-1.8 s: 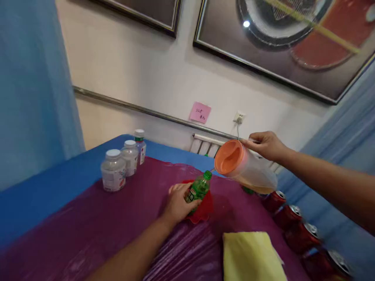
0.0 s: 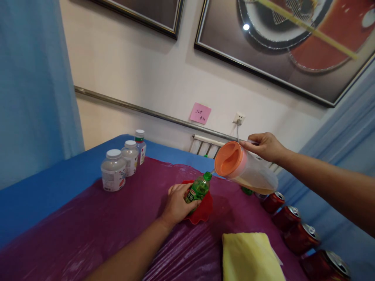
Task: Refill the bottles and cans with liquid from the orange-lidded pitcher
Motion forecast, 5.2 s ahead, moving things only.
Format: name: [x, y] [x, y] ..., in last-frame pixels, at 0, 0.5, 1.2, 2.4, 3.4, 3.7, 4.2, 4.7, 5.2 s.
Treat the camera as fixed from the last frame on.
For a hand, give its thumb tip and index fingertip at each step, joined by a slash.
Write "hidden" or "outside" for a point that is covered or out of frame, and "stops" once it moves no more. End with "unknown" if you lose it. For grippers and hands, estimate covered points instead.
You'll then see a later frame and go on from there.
orange-lidded pitcher: [246, 168] [246, 168] [245, 169] [236, 190] [244, 190] stops
green plastic bottle: [199, 190] [198, 190] [198, 191] [195, 190] [203, 196] [210, 194] [221, 193] [285, 200] [263, 186]
left hand: [198, 202]/[195, 185] [198, 202]/[195, 185] [198, 202]/[195, 185] [198, 197]/[192, 182] [205, 208]/[202, 188] [200, 196]/[198, 182] [194, 190]/[193, 184] stops
right hand: [238, 143]/[256, 150] [239, 144]/[256, 151] [238, 144]/[256, 151] [259, 184]/[257, 196] [204, 208]/[207, 188] [208, 200]/[213, 189] [221, 196]/[226, 188] [283, 198]/[292, 198] [259, 185]/[267, 187]

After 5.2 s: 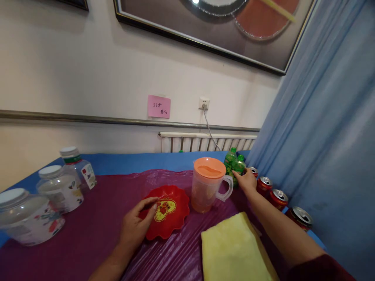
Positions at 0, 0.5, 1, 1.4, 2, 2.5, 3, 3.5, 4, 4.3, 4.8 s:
clear bottle with white fruit label: [30, 219] [30, 219] [30, 219] [30, 219] [30, 219] [30, 219] [68, 206] [107, 192] [140, 202] [144, 204] [151, 207]
white bottle cap: [11, 197] [11, 197] [11, 197] [11, 197] [11, 197] [11, 197] [51, 179] [89, 163] [158, 189] [168, 198] [174, 203]
left hand: [156, 204]/[157, 201] [158, 205]/[158, 201] [147, 207]/[150, 200] [123, 207]/[115, 195] [101, 192]/[100, 186] [84, 218]/[67, 208] unknown
right hand: [234, 171]/[241, 169] [242, 170]/[245, 169] [182, 251]/[172, 247] [177, 246]/[168, 248] outside outside unknown

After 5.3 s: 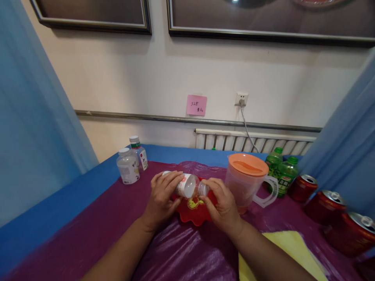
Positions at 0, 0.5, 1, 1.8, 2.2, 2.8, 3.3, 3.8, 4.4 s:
clear bottle with white fruit label: [185, 185] [185, 185] [186, 185] [185, 185] [186, 185] [161, 172] [140, 169] [145, 170] [134, 157]
white bottle cap: [204, 188] [206, 186] [206, 188] [206, 188] [206, 188] [207, 190] [159, 221] [157, 210] [157, 210]
left hand: [182, 192]/[185, 178] [180, 192]/[186, 178] [180, 193]/[187, 179] [180, 193]/[185, 177] [181, 194]/[185, 177] [167, 177]/[156, 168] [150, 172]/[138, 168] [154, 175]/[141, 168] [140, 156]/[134, 154]
right hand: [203, 196]/[203, 183] [206, 194]/[204, 179] [206, 194]/[206, 179] [207, 196]/[204, 181] [206, 195]/[206, 179] [205, 195]/[206, 184] [156, 228]/[162, 220] [138, 270]/[147, 248] outside/[145, 264]

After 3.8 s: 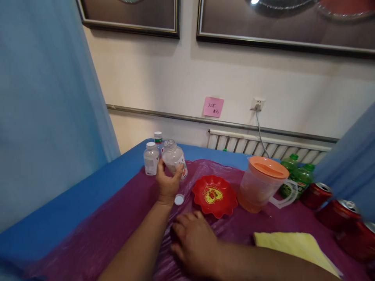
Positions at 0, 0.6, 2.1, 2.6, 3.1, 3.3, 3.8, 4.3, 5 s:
orange-lidded pitcher: [262, 185] [262, 185] [259, 178] [259, 168] [257, 164] [257, 163] [258, 162] [258, 160] [260, 160]
clear bottle with white fruit label: [175, 160] [167, 148] [213, 182] [215, 184] stops
left hand: [181, 165]/[168, 159] [172, 147]/[164, 146] [215, 192]/[208, 176] [216, 194]/[210, 178] [218, 196]/[212, 178] stops
right hand: [169, 244]/[173, 229] [162, 280]/[172, 241] [280, 154]/[288, 169] [261, 140]/[280, 150] [256, 139]/[276, 147] [255, 139]/[277, 147] [254, 139]/[276, 146] [254, 138]/[275, 145] [256, 137]/[280, 143]

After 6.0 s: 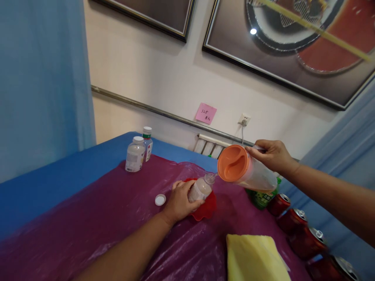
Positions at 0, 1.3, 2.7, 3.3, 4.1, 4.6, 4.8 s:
right hand: [245, 148]/[263, 157] [245, 149]/[264, 156] [245, 149]/[264, 157] [245, 149]/[264, 157] [244, 151]/[262, 159] [242, 154]/[258, 162] [241, 155]/[258, 163]

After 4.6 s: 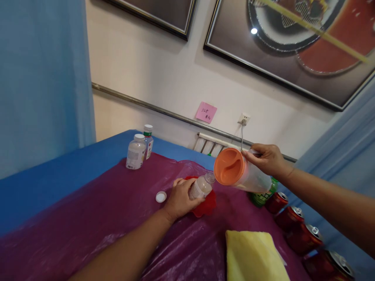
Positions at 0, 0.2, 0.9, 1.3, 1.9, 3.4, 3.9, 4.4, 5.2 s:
orange-lidded pitcher: [242, 171] [241, 171] [241, 169] [242, 169] [241, 171] [239, 180] stops
white bottle cap: [161, 197] [161, 197] [161, 197] [161, 197] [161, 197] [161, 197] [189, 184] [211, 173] [204, 176]
right hand: [242, 152]/[258, 160] [242, 153]/[257, 161] [240, 151]/[255, 158] [243, 151]/[259, 158] [243, 155]/[257, 162] [197, 210]/[193, 200] unknown

